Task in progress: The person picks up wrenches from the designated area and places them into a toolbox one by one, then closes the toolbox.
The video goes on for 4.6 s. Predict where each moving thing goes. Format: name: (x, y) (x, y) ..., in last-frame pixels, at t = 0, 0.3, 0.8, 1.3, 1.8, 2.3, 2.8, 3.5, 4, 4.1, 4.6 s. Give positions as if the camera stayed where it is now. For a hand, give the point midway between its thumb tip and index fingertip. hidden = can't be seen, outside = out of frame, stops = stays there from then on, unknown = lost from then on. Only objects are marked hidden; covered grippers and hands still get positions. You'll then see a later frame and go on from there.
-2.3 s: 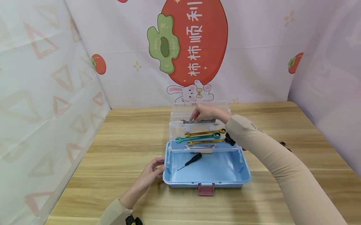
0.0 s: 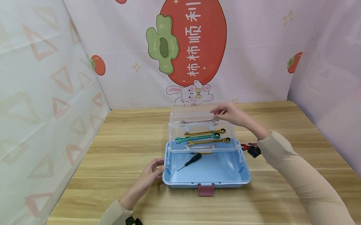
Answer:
red ratchet wrench: (249, 148) (249, 148) (249, 148) (249, 148) (249, 148) (265, 149) stops
right hand: (213, 115) (226, 115) (242, 121) (250, 132) (255, 143) (258, 148) (258, 149) (258, 149) stops

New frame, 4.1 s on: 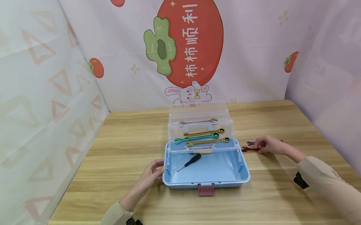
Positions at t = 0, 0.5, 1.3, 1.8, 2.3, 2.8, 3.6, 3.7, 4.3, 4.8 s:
red ratchet wrench: (263, 149) (264, 146) (265, 132) (263, 125) (258, 118) (247, 111) (219, 109) (216, 110) (207, 113) (205, 115)
right hand: (259, 151) (260, 149) (261, 135) (258, 126) (252, 119) (240, 112) (212, 111) (210, 112) (200, 114) (198, 117)

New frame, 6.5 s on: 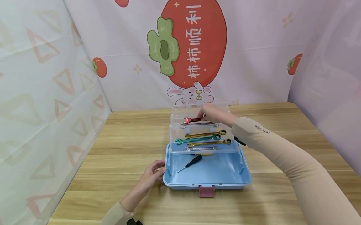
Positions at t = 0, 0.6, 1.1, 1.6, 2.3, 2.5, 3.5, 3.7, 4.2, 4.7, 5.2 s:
right hand: (199, 119) (200, 119) (204, 116) (212, 120) (236, 124) (241, 126) (255, 143) (257, 144) (260, 146) stops

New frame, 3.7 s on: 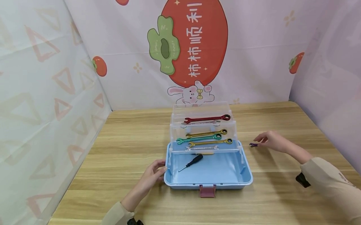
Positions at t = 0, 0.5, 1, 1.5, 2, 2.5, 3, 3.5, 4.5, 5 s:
purple ratchet wrench: (263, 145) (265, 144) (265, 144) (265, 145) (266, 144) (267, 145) (268, 145) (269, 139) (266, 121) (260, 113)
right hand: (258, 144) (261, 145) (262, 145) (264, 146) (264, 146) (265, 147) (265, 147) (266, 141) (259, 121) (253, 113)

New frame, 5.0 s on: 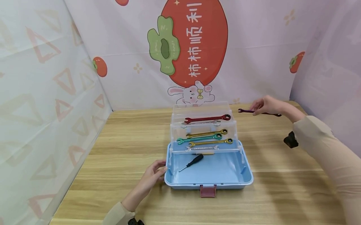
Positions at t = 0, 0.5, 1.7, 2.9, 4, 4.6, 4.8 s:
purple ratchet wrench: (260, 112) (248, 108) (214, 106) (208, 112) stops
left hand: (167, 165) (167, 165) (167, 166) (167, 166) (167, 165) (166, 163) (164, 157)
right hand: (253, 113) (241, 108) (209, 107) (201, 111) (204, 108) (220, 108) (228, 109)

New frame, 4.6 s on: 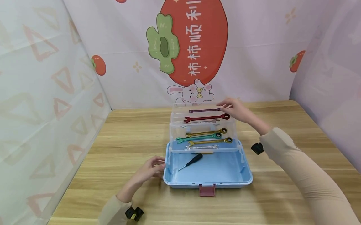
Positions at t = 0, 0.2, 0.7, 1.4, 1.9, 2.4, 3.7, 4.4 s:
left hand: (165, 163) (163, 157) (162, 140) (167, 132) (169, 132) (169, 133) (168, 129) (166, 130)
right hand: (220, 107) (227, 108) (238, 114) (236, 126) (235, 129) (236, 129) (238, 126) (239, 125)

